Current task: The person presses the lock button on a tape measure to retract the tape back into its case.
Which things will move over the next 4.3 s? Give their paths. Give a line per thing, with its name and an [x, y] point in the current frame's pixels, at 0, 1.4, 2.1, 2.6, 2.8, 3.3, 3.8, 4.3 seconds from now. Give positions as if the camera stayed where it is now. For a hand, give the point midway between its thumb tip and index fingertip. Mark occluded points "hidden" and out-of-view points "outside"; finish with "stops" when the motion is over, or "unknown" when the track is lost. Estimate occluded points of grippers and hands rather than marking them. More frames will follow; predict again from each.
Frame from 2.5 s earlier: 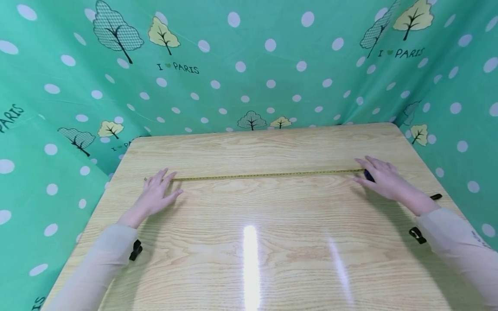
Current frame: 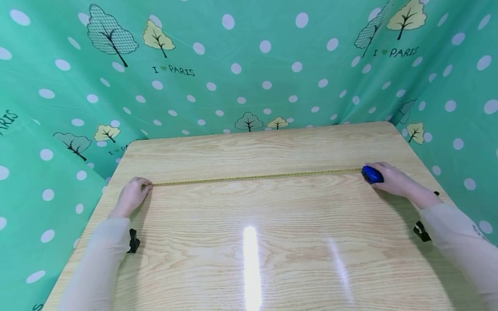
blue tape measure: [373, 175] [381, 170] [385, 170] [383, 171] [383, 172] [364, 173] stops
left hand: [145, 186] [131, 185] [124, 184] [121, 186] [122, 187] [151, 182] stops
right hand: [370, 175] [376, 172] [378, 174] [375, 179] [376, 183] [360, 186] [359, 177] [360, 177]

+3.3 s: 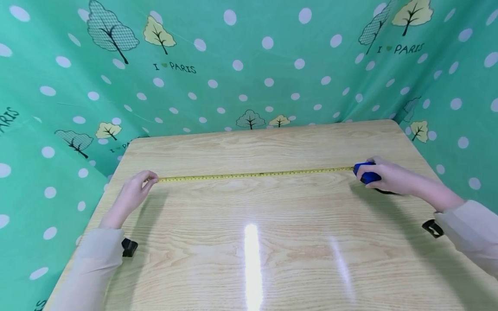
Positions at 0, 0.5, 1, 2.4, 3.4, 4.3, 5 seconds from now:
blue tape measure: [368, 173] [369, 174] [368, 175] [363, 176] [358, 175] [356, 176] [354, 176]
left hand: [152, 180] [153, 182] [154, 183] [166, 183] [173, 183] [178, 181] [182, 181]
right hand: [363, 185] [362, 176] [363, 177] [356, 178] [351, 177] [349, 178] [347, 178]

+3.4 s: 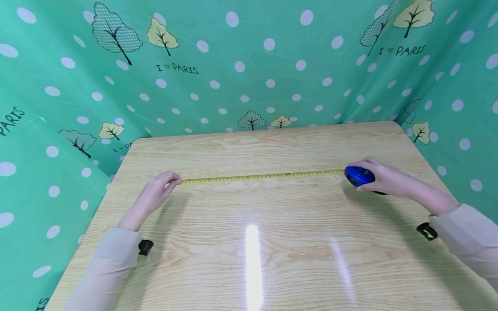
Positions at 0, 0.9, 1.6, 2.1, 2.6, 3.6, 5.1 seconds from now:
blue tape measure: [360, 176] [357, 177] [355, 177] [353, 177] [352, 179] [349, 178] [336, 180]
left hand: [175, 182] [180, 181] [184, 181] [186, 182] [189, 183] [195, 183] [211, 184]
right hand: [353, 178] [350, 179] [348, 178] [346, 179] [344, 180] [341, 180] [330, 182]

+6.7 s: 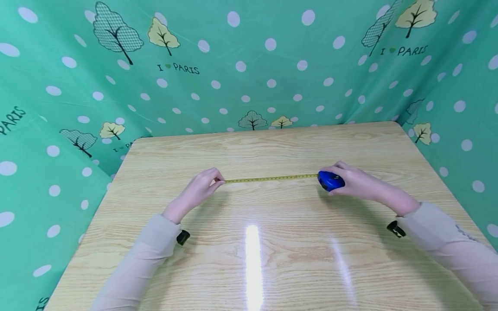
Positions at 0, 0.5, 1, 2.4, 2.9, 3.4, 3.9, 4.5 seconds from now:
blue tape measure: [331, 181] [327, 181] [322, 181] [315, 182] [312, 183] [309, 183] [306, 183] [302, 184]
left hand: [220, 184] [223, 184] [229, 185] [241, 184] [243, 183] [246, 183] [248, 183] [254, 184]
right hand: [324, 182] [320, 182] [315, 182] [307, 184] [305, 184] [302, 185] [299, 185] [294, 186]

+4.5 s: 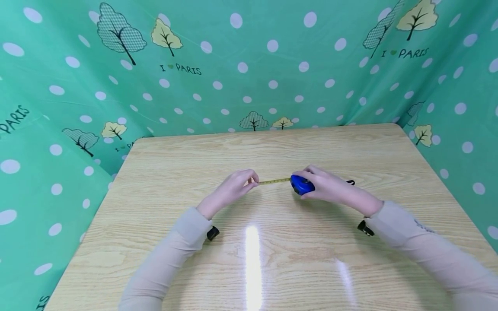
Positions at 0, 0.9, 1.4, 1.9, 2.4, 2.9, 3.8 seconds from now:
blue tape measure: [303, 185] [295, 189] [294, 189] [306, 187] [313, 185] stops
left hand: [255, 184] [269, 186] [270, 184] [253, 184] [245, 186] [238, 188] [233, 191]
right hand: [295, 187] [288, 191] [288, 191] [300, 189] [307, 187] stops

